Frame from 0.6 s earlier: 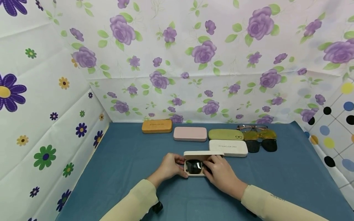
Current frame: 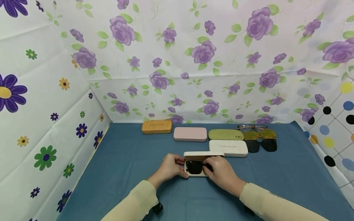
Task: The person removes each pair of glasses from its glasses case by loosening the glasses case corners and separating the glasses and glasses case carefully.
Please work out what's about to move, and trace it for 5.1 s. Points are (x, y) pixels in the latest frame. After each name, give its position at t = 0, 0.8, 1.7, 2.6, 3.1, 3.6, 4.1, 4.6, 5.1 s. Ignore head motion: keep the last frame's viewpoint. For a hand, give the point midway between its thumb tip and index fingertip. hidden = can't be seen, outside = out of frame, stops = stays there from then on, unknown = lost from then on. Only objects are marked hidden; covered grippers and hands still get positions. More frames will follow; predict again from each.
black sunglasses: (202, 166) (202, 167) (202, 168) (247, 144) (263, 147) (267, 152) (266, 154) stops
right hand: (201, 164) (200, 165) (200, 167) (246, 141) (263, 145) (264, 150) (262, 152) (261, 151) (262, 149)

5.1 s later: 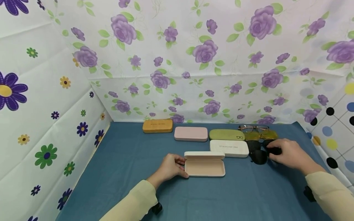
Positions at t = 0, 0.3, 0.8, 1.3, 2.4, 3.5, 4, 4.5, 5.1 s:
left hand: (186, 167) (186, 167) (186, 167) (186, 166) (186, 151) (187, 151) (187, 153) stops
right hand: (263, 149) (252, 144) (227, 152) (217, 153) (217, 151) (217, 152) (217, 154) (218, 155) (219, 157)

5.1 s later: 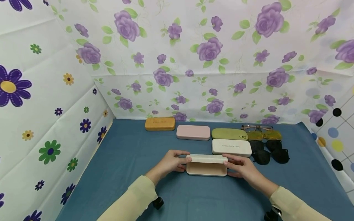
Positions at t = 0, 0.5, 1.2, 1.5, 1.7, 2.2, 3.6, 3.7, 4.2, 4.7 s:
white glasses case: (207, 165) (207, 165) (207, 166) (207, 166) (207, 166) (207, 166) (189, 146) stops
left hand: (189, 154) (189, 156) (188, 163) (188, 163) (187, 163) (188, 165) (174, 144) stops
right hand: (221, 157) (221, 159) (220, 166) (221, 165) (221, 165) (219, 165) (200, 147) (200, 149) (203, 151) (202, 146)

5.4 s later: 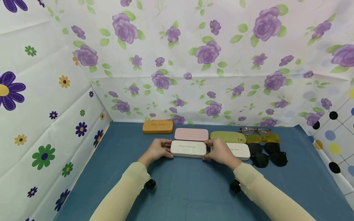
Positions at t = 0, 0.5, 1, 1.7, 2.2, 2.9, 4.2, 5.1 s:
orange glasses case: (158, 126) (158, 126) (158, 126) (159, 128) (160, 125) (178, 127) (211, 162) (211, 169)
left hand: (171, 147) (152, 128) (139, 123) (143, 125) (147, 124) (164, 128) (193, 160) (193, 167)
right hand: (200, 148) (190, 126) (173, 120) (168, 121) (171, 119) (189, 125) (222, 161) (222, 169)

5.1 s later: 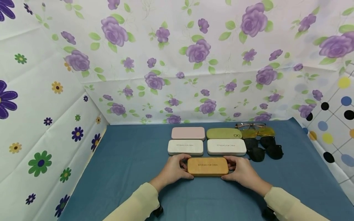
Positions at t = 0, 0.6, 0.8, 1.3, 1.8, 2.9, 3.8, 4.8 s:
left hand: (190, 165) (190, 166) (190, 165) (190, 163) (190, 162) (189, 160) (188, 156) (187, 165)

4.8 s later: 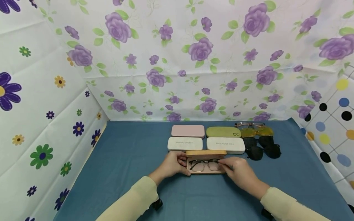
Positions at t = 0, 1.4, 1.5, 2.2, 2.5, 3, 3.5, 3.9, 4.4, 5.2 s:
dark-framed clear eyeglasses: (205, 165) (205, 165) (205, 165) (206, 165) (208, 165) (210, 165) (222, 154) (244, 148) (263, 157) (267, 163)
right hand: (216, 162) (202, 163) (202, 163) (204, 164) (205, 166) (209, 164) (221, 155) (242, 148) (260, 154) (263, 159)

